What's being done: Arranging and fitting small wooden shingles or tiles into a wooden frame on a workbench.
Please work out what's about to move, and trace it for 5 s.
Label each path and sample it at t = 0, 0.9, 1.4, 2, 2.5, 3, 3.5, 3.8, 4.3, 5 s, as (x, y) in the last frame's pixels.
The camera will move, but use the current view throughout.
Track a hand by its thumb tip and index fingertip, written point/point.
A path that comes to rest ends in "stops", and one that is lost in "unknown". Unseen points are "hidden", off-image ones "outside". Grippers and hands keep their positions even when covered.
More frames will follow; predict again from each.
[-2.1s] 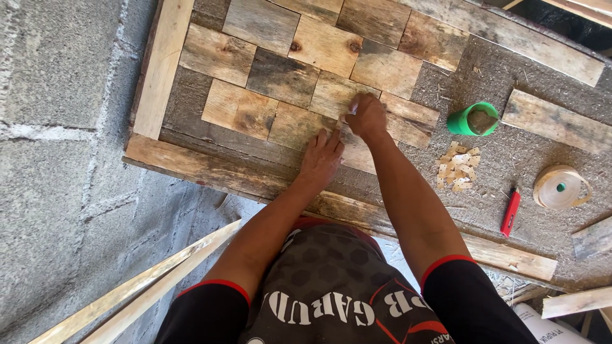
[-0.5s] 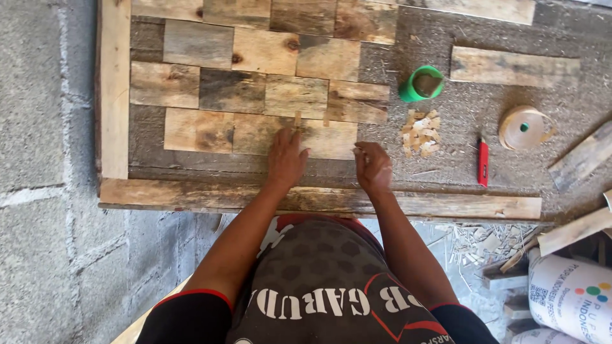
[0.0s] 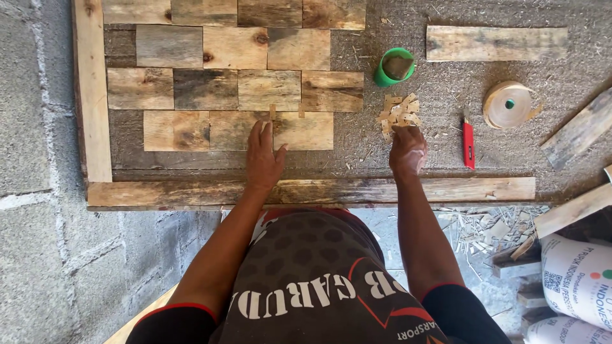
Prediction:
small brown paper tape strip: (397, 128) (407, 134) (396, 112) (398, 67) (396, 64) (393, 72) (401, 70) (403, 72) (395, 73) (363, 80)
left hand: (285, 146)/(268, 122) (334, 137)/(327, 137) (392, 109)/(389, 109) (384, 66)/(384, 76) (378, 65)/(371, 69) (396, 69)/(360, 72) (387, 62)/(363, 61) (399, 70)/(392, 53) (388, 72)/(374, 56) (363, 77)/(347, 70)
right hand: (394, 133)/(393, 131) (401, 128)/(400, 130) (403, 113)/(403, 112) (405, 72)/(406, 74) (404, 66)/(404, 71) (402, 73)/(403, 79) (413, 72)/(412, 77) (411, 71)/(411, 75) (407, 63)/(418, 52) (373, 70)/(377, 68)

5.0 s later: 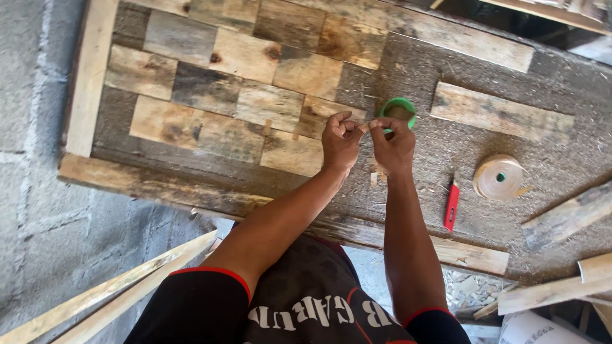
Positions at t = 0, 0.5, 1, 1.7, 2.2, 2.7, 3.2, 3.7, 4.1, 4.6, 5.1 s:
small brown paper tape strip: (364, 127) (275, 126) (239, 122) (242, 122) (241, 119) (240, 118) (238, 122) (246, 124) stops
small brown paper tape strip: hidden hidden hidden hidden hidden hidden hidden hidden hidden (404, 188) (419, 181)
left hand: (365, 125)/(351, 113) (260, 128)/(249, 119) (213, 157)/(210, 144) (221, 157)/(222, 134) (224, 157)/(220, 132) (222, 155)/(223, 133) (219, 154)/(220, 132) (214, 153)/(220, 131) (220, 146)/(216, 127) (276, 168)/(268, 148) (379, 180)/(377, 171)
right hand: (375, 122)/(380, 120) (269, 124)/(271, 124) (222, 118)/(227, 117) (229, 115)/(228, 116) (223, 115)/(226, 112) (222, 111)/(235, 107) (220, 120)/(229, 107) (235, 133)/(238, 133) (368, 192)/(370, 186) (403, 194)/(401, 192) (426, 186)/(428, 180)

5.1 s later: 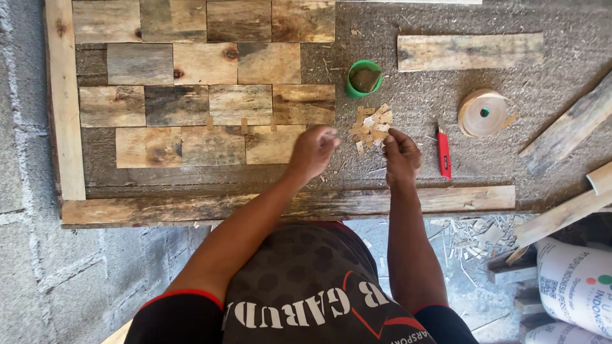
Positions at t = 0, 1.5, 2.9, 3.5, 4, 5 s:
small brown paper tape strip: (382, 135) (370, 99) (357, 94) (307, 117) (225, 134) (178, 137)
left hand: (338, 141)/(336, 134) (365, 89)/(332, 94) (357, 91)/(342, 75) (297, 121)/(283, 110) (203, 157)/(196, 152) (162, 168)/(155, 156)
right hand: (389, 137)/(390, 132) (380, 98)/(389, 93) (367, 85)/(384, 80) (316, 114)/(315, 111) (216, 129)/(221, 130) (168, 128)/(169, 124)

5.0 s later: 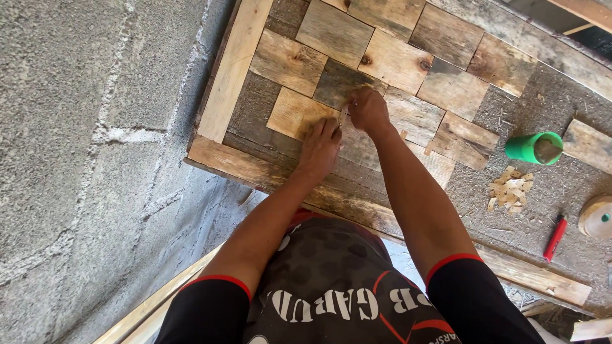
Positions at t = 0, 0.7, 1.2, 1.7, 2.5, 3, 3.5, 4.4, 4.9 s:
small brown paper tape strip: hidden hidden hidden hidden hidden hidden (506, 219) (509, 213) (494, 207)
left hand: (338, 146)/(338, 132) (331, 147)/(337, 131) (329, 148)/(338, 130) (331, 148)/(339, 130) (341, 145)/(340, 134) (342, 157)/(335, 142) (366, 235)/(360, 219) (456, 230)/(447, 218) (480, 199)/(478, 193)
right hand: (349, 105)/(350, 102) (347, 105)/(347, 104) (354, 99)/(355, 97) (349, 109)/(359, 98) (370, 124)/(371, 122) (389, 253)/(390, 252) (502, 223)/(503, 215) (526, 220)/(519, 218) (519, 218)/(517, 213)

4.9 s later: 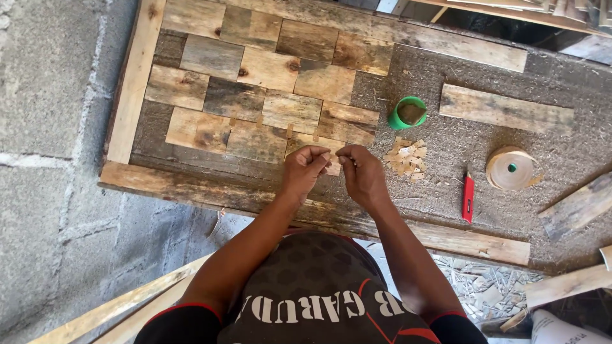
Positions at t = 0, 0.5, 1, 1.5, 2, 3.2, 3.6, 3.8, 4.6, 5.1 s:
small brown paper tape strip: (333, 158) (276, 137) (207, 129) (224, 106) (361, 109) (410, 114) (410, 112) (409, 111) (400, 108) (358, 118)
left hand: (328, 155)/(329, 152) (264, 138)/(267, 136) (198, 130)/(202, 129) (195, 131)/(198, 130) (297, 129)/(295, 126) (407, 107)/(378, 104) (406, 104)/(398, 94) (407, 106)/(400, 94) (395, 108)/(388, 93) (353, 118)/(340, 108)
right hand: (342, 158)/(340, 154) (297, 131)/(291, 124) (216, 124)/(220, 129) (221, 103)/(225, 109) (366, 113)/(365, 117) (420, 119)/(417, 124) (417, 113)/(415, 118) (416, 113)/(415, 118) (416, 139)/(403, 108) (367, 116)/(366, 118)

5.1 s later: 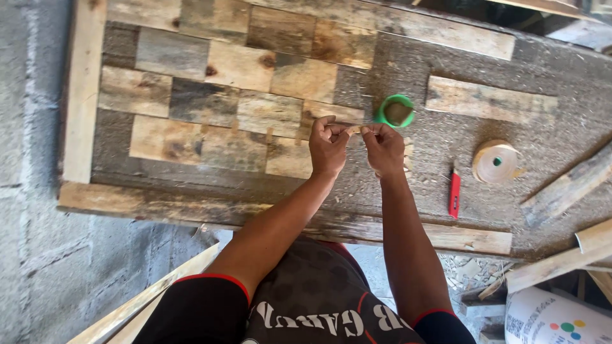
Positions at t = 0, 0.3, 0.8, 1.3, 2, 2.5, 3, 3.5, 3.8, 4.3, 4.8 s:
small brown paper tape strip: (355, 130) (292, 132) (183, 128) (177, 126) (177, 125) (174, 123) (167, 127) stops
left hand: (349, 130)/(335, 118) (277, 137)/(264, 126) (159, 159)/(152, 146) (159, 157)/(152, 147) (161, 159)/(156, 136) (162, 161)/(158, 138) (150, 154)/(132, 130) (137, 151)/(120, 133) (157, 162)/(149, 150) (258, 199)/(255, 189) (283, 213)/(278, 203)
right hand: (365, 128)/(364, 129) (291, 129)/(294, 131) (164, 122)/(164, 119) (164, 117)/(163, 116) (158, 118)/(160, 117) (146, 118)/(159, 111) (150, 128)/(154, 108) (171, 153)/(168, 152) (269, 183)/(269, 182) (395, 183)/(387, 161) (392, 163)/(382, 148)

